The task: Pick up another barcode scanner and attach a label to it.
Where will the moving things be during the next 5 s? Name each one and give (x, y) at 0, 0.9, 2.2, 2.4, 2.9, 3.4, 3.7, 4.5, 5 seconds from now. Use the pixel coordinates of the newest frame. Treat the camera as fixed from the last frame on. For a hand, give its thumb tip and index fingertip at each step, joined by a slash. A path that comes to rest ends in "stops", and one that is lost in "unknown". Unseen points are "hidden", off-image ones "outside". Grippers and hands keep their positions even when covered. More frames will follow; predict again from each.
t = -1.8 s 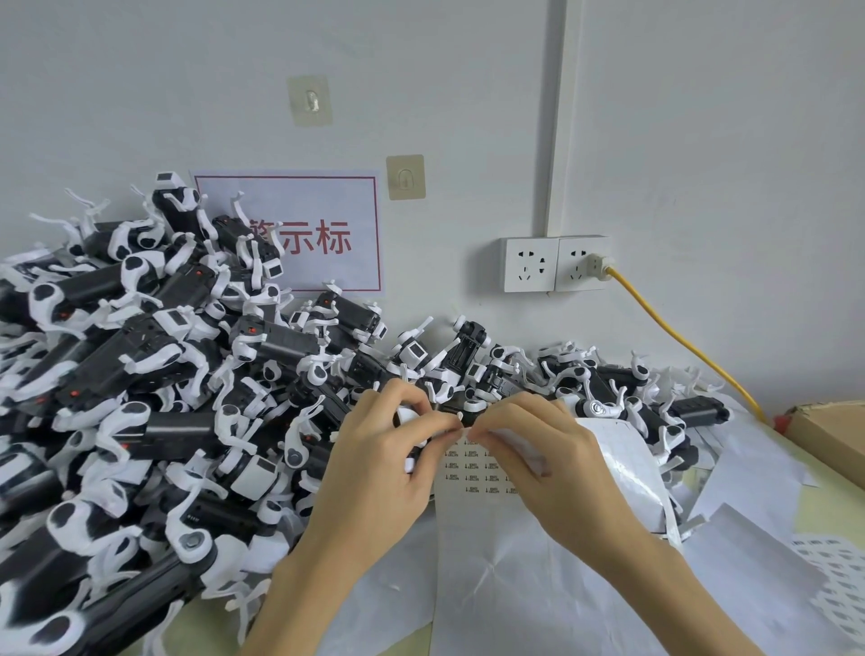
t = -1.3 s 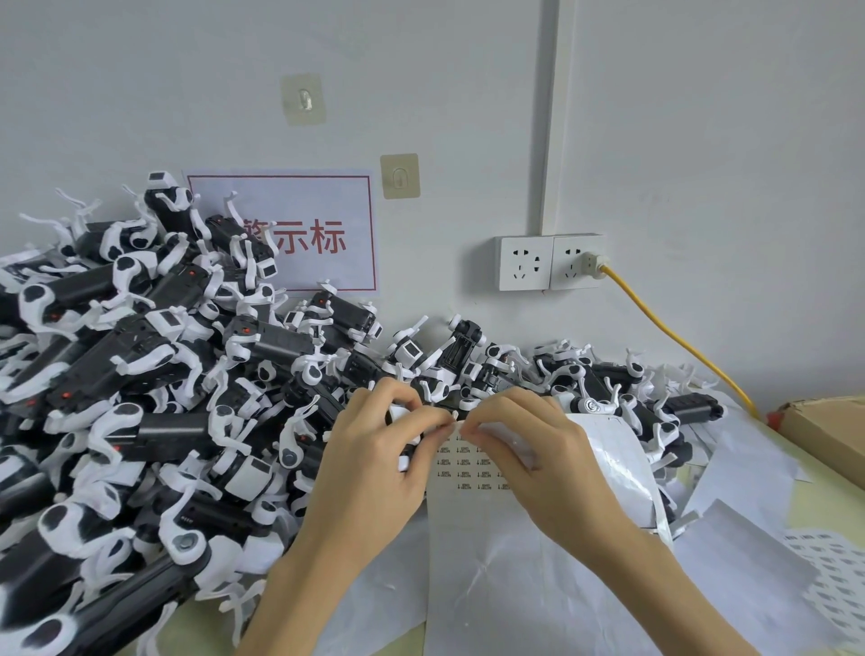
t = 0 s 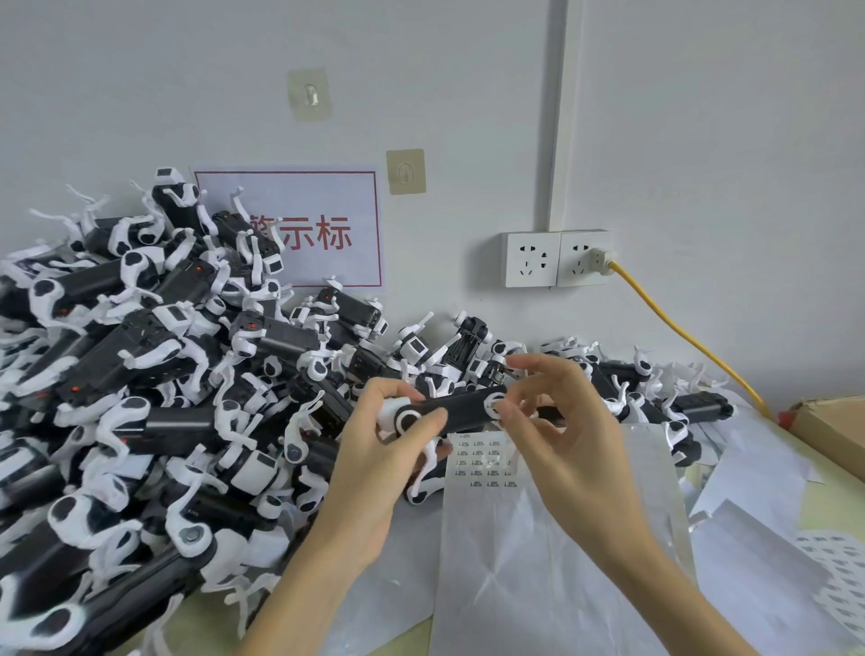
black and white plastic device: (446, 413) (441, 418) (449, 410) (456, 414) (467, 413) (453, 414) (456, 413) (453, 410) (467, 410)
left hand: (442, 414)/(423, 406) (468, 427)/(464, 411) (459, 409)/(454, 397) (475, 420)/(468, 402) (483, 425)/(481, 409) (474, 418)/(470, 402) (483, 424)/(476, 408) (458, 407)/(456, 401) (469, 417)/(470, 403)
right hand: (501, 407)/(510, 370) (490, 419)/(488, 393) (492, 415)/(485, 405) (503, 413)/(493, 399) (503, 418)/(488, 409) (497, 429)/(498, 431) (490, 435)/(483, 429) (489, 424)/(489, 417) (487, 423)/(485, 425)

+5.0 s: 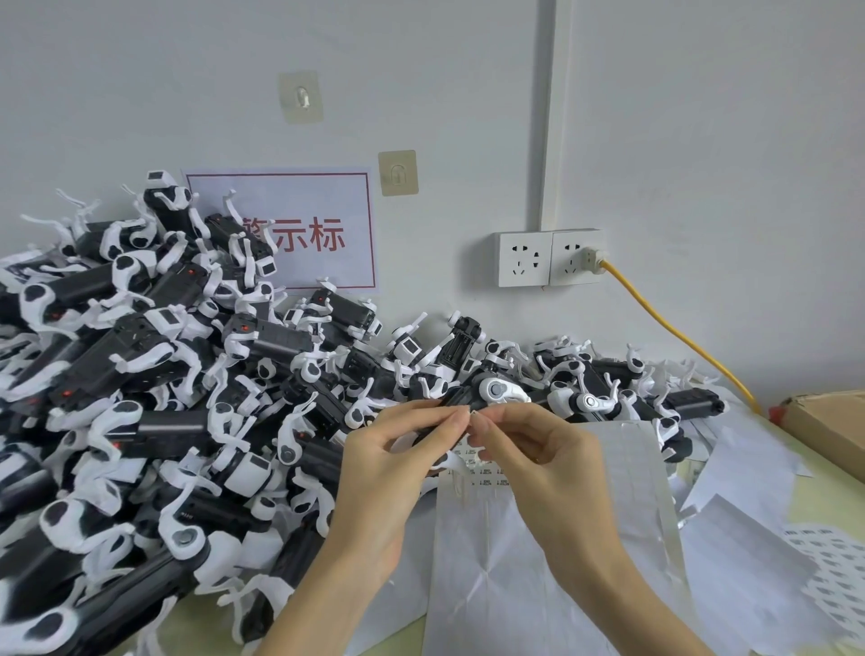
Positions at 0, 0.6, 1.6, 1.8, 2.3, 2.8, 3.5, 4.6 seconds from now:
black and white plastic device: (457, 410) (462, 421) (456, 422) (457, 422) (451, 421) (462, 421) (454, 452) hidden
left hand: (459, 417)/(461, 403) (466, 424)/(460, 368) (465, 422)/(470, 364) (467, 423)/(467, 364) (461, 416)/(459, 359) (469, 425)/(472, 361) (447, 409)/(461, 428) (403, 481)/(406, 450)
right hand: (478, 422)/(475, 424) (488, 419)/(488, 421) (480, 424)/(480, 426) (479, 424)/(481, 425) (490, 420)/(486, 420) (491, 417)/(501, 424) (470, 455)/(464, 407) (540, 390)/(512, 412)

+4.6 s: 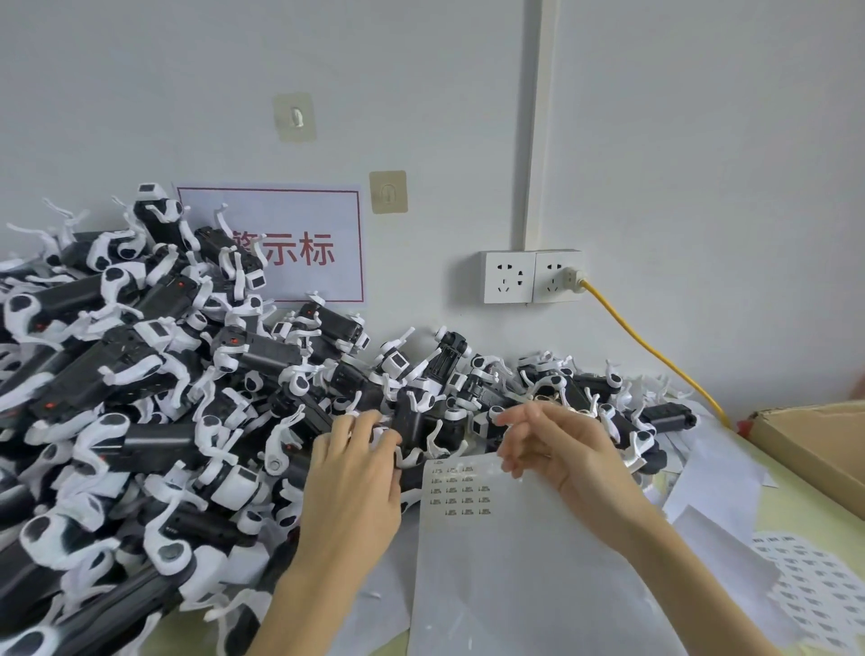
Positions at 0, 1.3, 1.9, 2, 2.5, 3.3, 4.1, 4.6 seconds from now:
black and white plastic device: (376, 473) (383, 429) (396, 445) (402, 430) (435, 413) (453, 426) (448, 420) (455, 443)
left hand: (390, 493)/(394, 463) (348, 388)/(383, 408) (383, 433)/(390, 413) (382, 430)/(395, 414) (424, 403)/(401, 442) (453, 466)/(429, 383) (423, 416)/(399, 389) (425, 420)/(398, 370)
right hand: (523, 404)/(497, 424) (441, 465)/(449, 383) (428, 474)/(440, 391) (435, 462)/(454, 395) (479, 415)/(467, 407) (510, 377)/(478, 359) (484, 403)/(488, 384) (490, 392)/(492, 391)

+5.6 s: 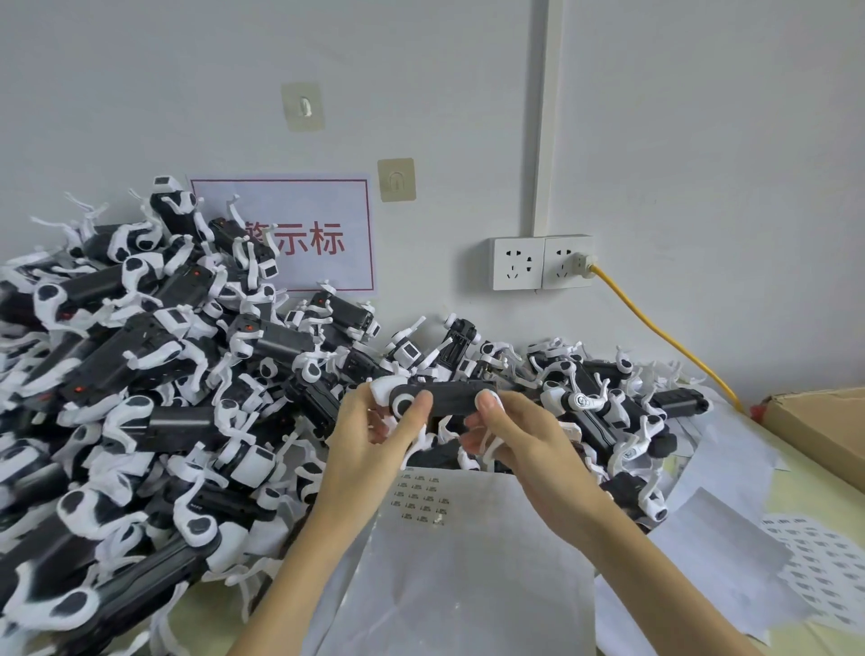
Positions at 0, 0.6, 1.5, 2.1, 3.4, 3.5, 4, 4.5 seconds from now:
black and white plastic device: (435, 399) (444, 417) (366, 395) (373, 388) (399, 408) stops
white sheet of small labels: (476, 568) (476, 568) (475, 558) (468, 525) (478, 530) stops
left hand: (426, 398)/(416, 394) (452, 405)/(427, 392) (371, 386)/(398, 397) (413, 398)/(405, 382) (430, 416)/(440, 427) (431, 417)/(439, 424) (433, 414)/(434, 438) (430, 416)/(442, 413)
right hand: (480, 390)/(468, 402) (473, 439)/(449, 394) (442, 486)/(442, 445) (478, 423)/(460, 416) (453, 425)/(453, 411) (455, 426)/(454, 412) (461, 429)/(453, 420) (459, 427)/(448, 415)

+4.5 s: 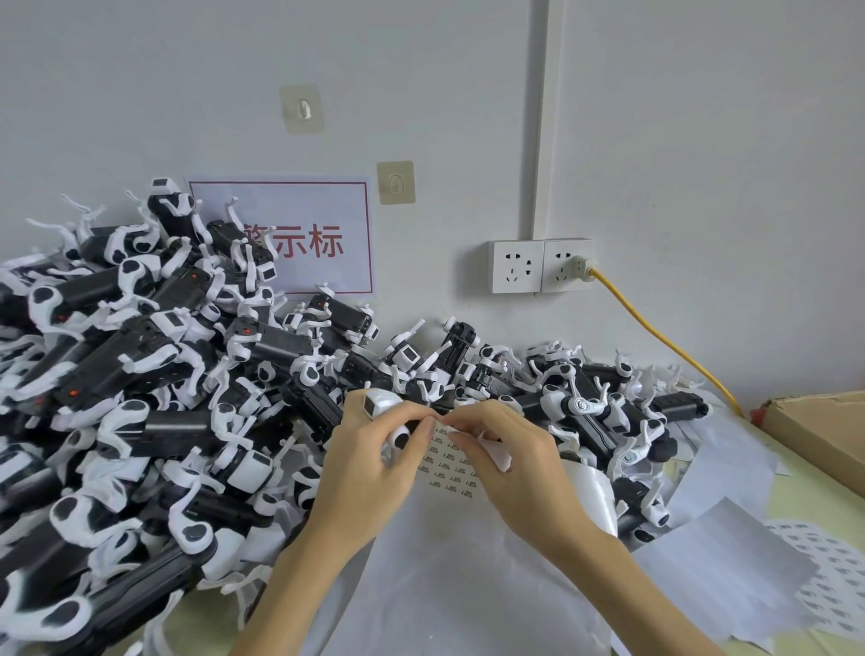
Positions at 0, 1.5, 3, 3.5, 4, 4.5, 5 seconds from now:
black and white plastic device: (397, 415) (401, 421) (402, 420) (397, 418) (392, 418) (365, 384) (404, 392)
white sheet of small labels: (480, 542) (486, 547) (486, 548) (486, 544) (486, 550) (474, 582) (474, 582)
left hand: (429, 421)/(441, 418) (429, 419)/(434, 445) (431, 414)/(432, 449) (428, 412)/(429, 445) (425, 417)/(427, 422) (372, 386)/(373, 360) (414, 401)/(397, 375)
right hand: (459, 432)/(447, 419) (463, 433)/(450, 423) (454, 436)/(447, 423) (459, 427)/(452, 421) (468, 422)/(464, 418) (490, 402)/(485, 397) (474, 407)/(467, 405)

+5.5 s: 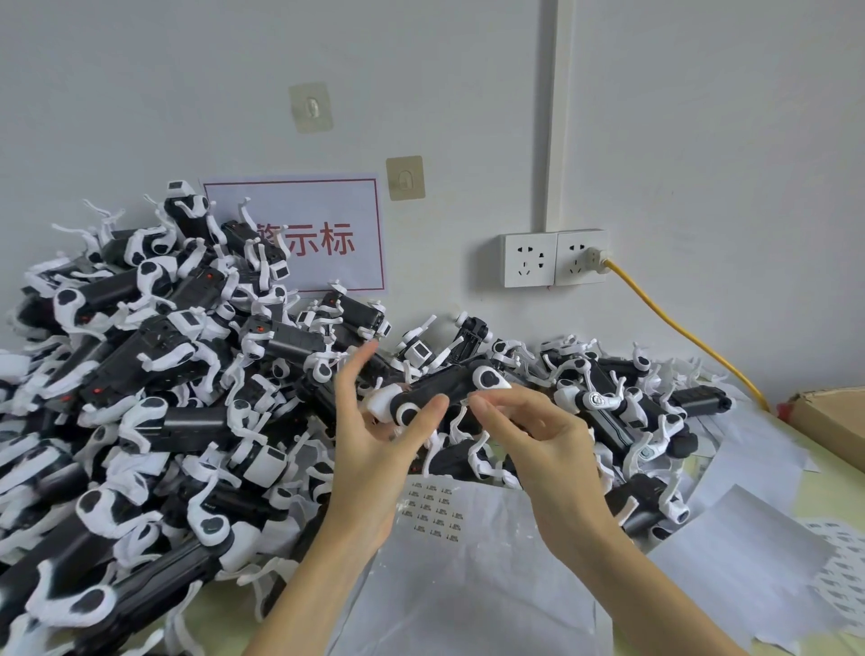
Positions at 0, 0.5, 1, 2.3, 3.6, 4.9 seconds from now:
black and white plastic device: (439, 388) (449, 396) (440, 411) (441, 406) (445, 412) (446, 415)
left hand: (446, 399)/(383, 341) (440, 404)/(436, 369) (449, 424)/(463, 379) (452, 398)/(459, 398) (450, 424)/(465, 357) (449, 409)/(462, 357)
right hand: (476, 401)/(474, 399) (486, 399)/(477, 400) (470, 410)/(466, 408) (476, 404)/(466, 412) (463, 411)/(459, 422) (461, 407)/(456, 417)

